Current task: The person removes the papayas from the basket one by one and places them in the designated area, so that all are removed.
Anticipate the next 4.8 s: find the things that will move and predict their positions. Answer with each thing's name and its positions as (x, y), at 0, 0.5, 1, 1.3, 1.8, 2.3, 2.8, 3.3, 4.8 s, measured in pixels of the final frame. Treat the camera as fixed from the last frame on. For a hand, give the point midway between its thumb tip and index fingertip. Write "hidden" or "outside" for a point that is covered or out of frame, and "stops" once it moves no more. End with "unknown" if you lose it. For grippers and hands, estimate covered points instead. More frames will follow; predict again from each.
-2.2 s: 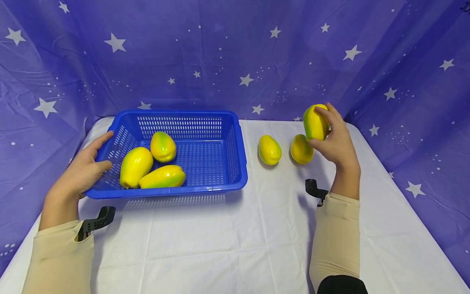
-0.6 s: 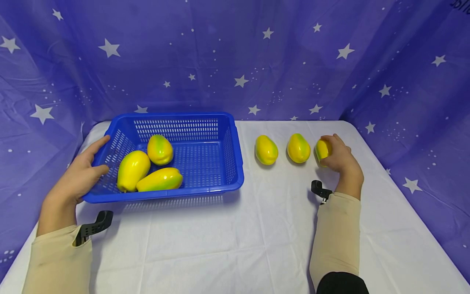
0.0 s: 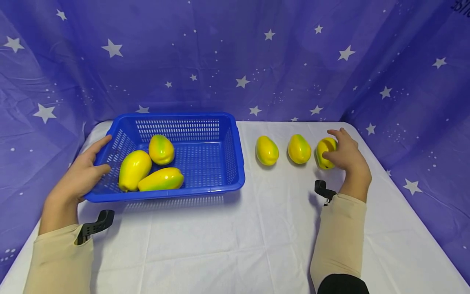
yellow-green papaya: (162, 180) (162, 180) (162, 180) (162, 180) (162, 180) (162, 180) (156, 180) (157, 180) (186, 160)
right hand: (325, 142) (308, 123) (254, 118) (223, 123) (191, 142) (162, 167) (148, 179) (150, 182) (179, 159)

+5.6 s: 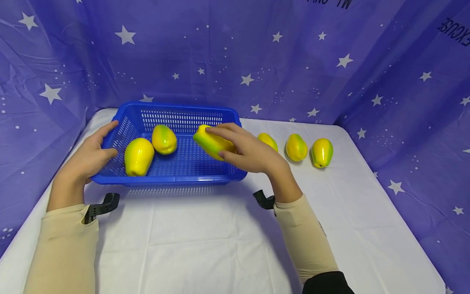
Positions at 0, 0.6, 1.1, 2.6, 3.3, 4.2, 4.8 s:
yellow-green papaya: (215, 143) (236, 145) (250, 147) (273, 169) (279, 179) stops
right hand: (212, 141) (234, 144) (247, 145) (269, 165) (274, 174) (278, 163) (264, 136)

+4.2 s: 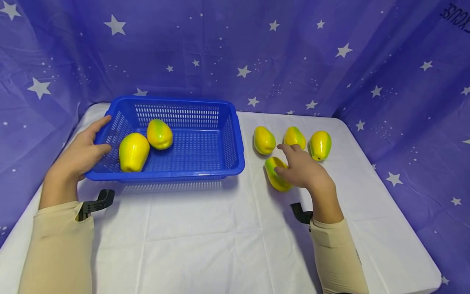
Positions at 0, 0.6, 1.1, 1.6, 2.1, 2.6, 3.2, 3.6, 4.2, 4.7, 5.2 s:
right hand: (276, 158) (261, 130) (238, 117) (214, 105) (188, 100) (164, 100) (146, 105) (141, 111) (139, 125) (139, 134) (142, 137)

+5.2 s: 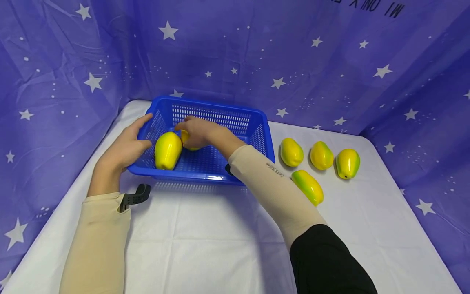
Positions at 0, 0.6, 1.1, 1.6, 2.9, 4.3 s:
yellow-green papaya: (191, 137) (193, 137) (189, 131) (190, 122) (231, 120) (273, 136)
right hand: (178, 137) (181, 139) (179, 136) (181, 131) (224, 130) (265, 142)

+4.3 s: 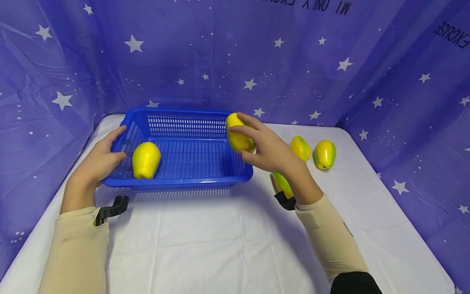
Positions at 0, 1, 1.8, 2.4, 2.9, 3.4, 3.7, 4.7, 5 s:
yellow-green papaya: (240, 134) (281, 133) (311, 142) (321, 163) (315, 171) (315, 173) (309, 173) stops
right hand: (234, 141) (272, 139) (303, 146) (314, 166) (309, 173) (309, 170) (310, 149) (259, 107) (234, 99)

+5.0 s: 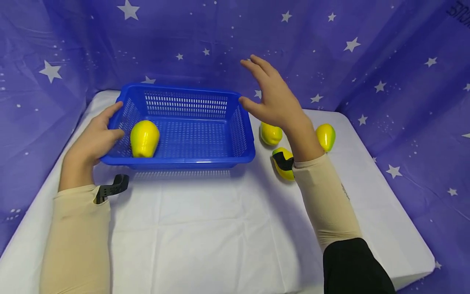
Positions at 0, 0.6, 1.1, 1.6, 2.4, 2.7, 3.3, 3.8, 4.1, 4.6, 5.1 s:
yellow papaya: (145, 139) (145, 139) (145, 139) (145, 139) (143, 144) (144, 146) (161, 144) (165, 132) (172, 127) (186, 120) (204, 118)
right hand: (239, 80) (185, 79) (154, 101) (142, 118) (133, 141) (129, 146) (144, 148) (148, 136) (155, 131) (175, 123) (193, 120)

